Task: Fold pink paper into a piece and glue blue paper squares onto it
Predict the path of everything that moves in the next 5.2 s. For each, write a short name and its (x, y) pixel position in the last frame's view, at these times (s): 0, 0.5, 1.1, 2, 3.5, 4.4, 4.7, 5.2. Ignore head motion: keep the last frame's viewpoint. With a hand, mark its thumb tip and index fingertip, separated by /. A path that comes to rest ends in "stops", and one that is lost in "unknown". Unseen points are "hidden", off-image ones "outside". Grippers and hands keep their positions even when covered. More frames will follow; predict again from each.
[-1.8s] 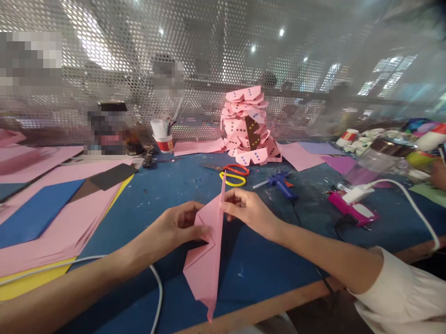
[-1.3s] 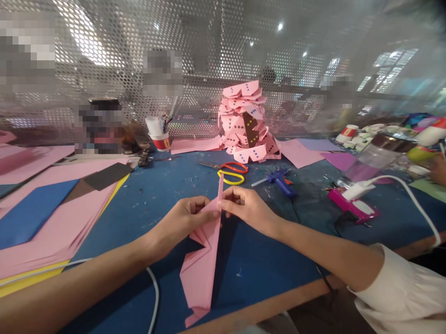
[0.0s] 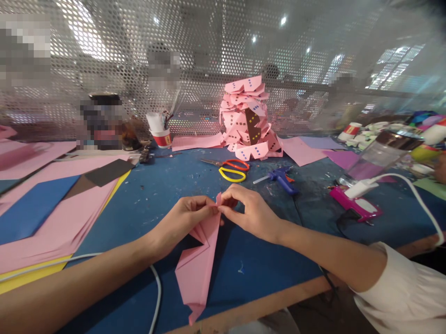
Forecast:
pink folded paper glasses: (201, 255) (204, 258) (212, 252) (213, 251) (206, 259) (213, 248) (213, 252) (217, 245)
left hand: (225, 208)/(221, 218) (221, 207)/(222, 216) (223, 209)/(219, 214) (224, 210)/(218, 216) (221, 209)/(216, 222) (218, 201)/(217, 210) (218, 204)/(215, 213) (215, 200)/(208, 211)
right hand: (221, 209)/(221, 208) (223, 209)/(213, 210) (226, 204)/(218, 205) (221, 205)/(222, 207) (220, 209)/(226, 216) (216, 220)/(229, 223) (215, 227)/(228, 230) (215, 226)/(229, 231)

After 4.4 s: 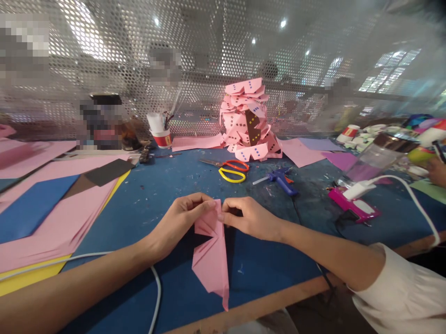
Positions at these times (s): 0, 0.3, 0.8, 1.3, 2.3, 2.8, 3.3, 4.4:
pink folded paper glasses: (213, 248) (213, 252) (216, 245) (217, 242) (219, 235) (224, 228) (228, 232) (226, 224)
left hand: (218, 201)/(217, 210) (218, 204)/(214, 214) (215, 200)/(208, 211) (212, 196)/(207, 206) (213, 195)/(209, 203) (211, 195)/(207, 206) (217, 203)/(206, 214) (218, 202)/(209, 213)
right hand: (216, 220)/(228, 224) (215, 227)/(227, 230) (215, 226)/(229, 231) (216, 227)/(227, 231) (219, 220)/(230, 226) (220, 213)/(228, 219) (219, 217)/(231, 222) (220, 213)/(237, 219)

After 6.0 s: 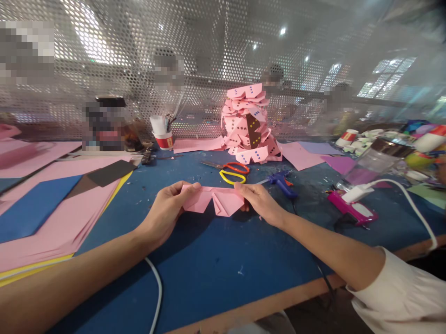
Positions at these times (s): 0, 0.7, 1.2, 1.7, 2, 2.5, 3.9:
pink folded paper glasses: (214, 198) (218, 205) (220, 208) (222, 213) (221, 212) (218, 201) (218, 195)
left hand: (201, 184)/(197, 195) (207, 190)/(199, 201) (210, 194)/(205, 205) (214, 199)/(208, 210) (213, 197)/(207, 209) (207, 190)/(203, 201) (197, 181)/(200, 194)
right hand: (237, 184)/(241, 206) (230, 192)/(244, 203) (227, 198)/(242, 208) (224, 203)/(234, 213) (225, 202)/(235, 212) (232, 189)/(245, 200) (241, 178)/(249, 194)

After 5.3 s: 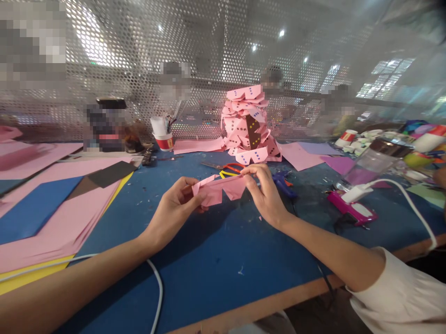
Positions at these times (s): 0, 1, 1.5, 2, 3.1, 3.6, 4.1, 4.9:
pink folded paper glasses: (222, 187) (225, 193) (226, 195) (230, 203) (212, 190) (208, 191) (208, 196) (209, 196)
left hand: (209, 192)/(203, 189) (215, 209)/(215, 202) (209, 215)/(223, 194) (217, 206)/(219, 207) (192, 174)/(199, 170) (184, 187)/(188, 181) (184, 187)/(187, 185) (180, 186)/(188, 185)
right hand: (247, 177)/(242, 176) (225, 205)/(231, 194) (229, 198)/(227, 200) (237, 190)/(236, 196) (241, 180)/(243, 186) (238, 182)/(239, 187) (232, 189)/(234, 194) (235, 188)/(236, 195)

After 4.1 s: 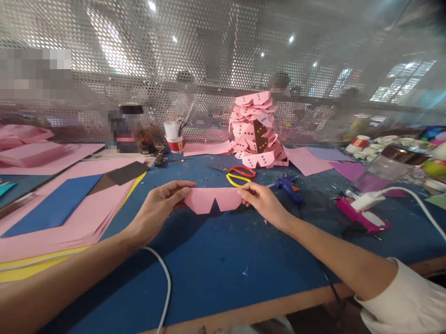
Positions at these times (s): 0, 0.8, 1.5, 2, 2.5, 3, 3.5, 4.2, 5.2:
pink folded paper glasses: (215, 197) (216, 196) (216, 196) (216, 196) (216, 195) (216, 196) (202, 180) (175, 180) hidden
left hand: (193, 187)/(196, 185) (190, 186)/(197, 186) (191, 188)/(197, 187) (192, 188)/(197, 187) (190, 187)/(196, 186) (190, 186)/(195, 184) (174, 173)/(179, 172) (150, 170)/(153, 174) unknown
right hand: (239, 191)/(240, 196) (241, 190)/(242, 197) (240, 191)/(242, 198) (240, 190)/(241, 198) (241, 189)/(241, 198) (240, 190)/(241, 199) (242, 188)/(239, 198) (240, 191)/(238, 202) (239, 202)/(237, 208)

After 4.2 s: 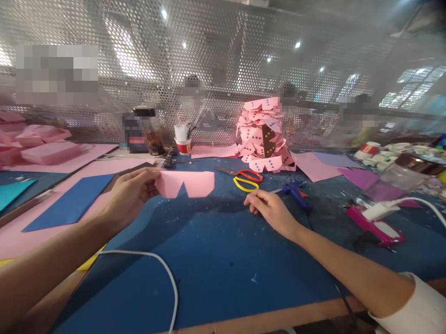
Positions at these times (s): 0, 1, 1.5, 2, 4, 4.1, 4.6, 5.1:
pink folded paper glasses: (185, 182) hidden hidden hidden (178, 229) stops
right hand: (248, 195)/(246, 206) (248, 206)/(246, 213) (278, 189)/(283, 189) (276, 189)/(279, 190) (267, 193)/(269, 195) stops

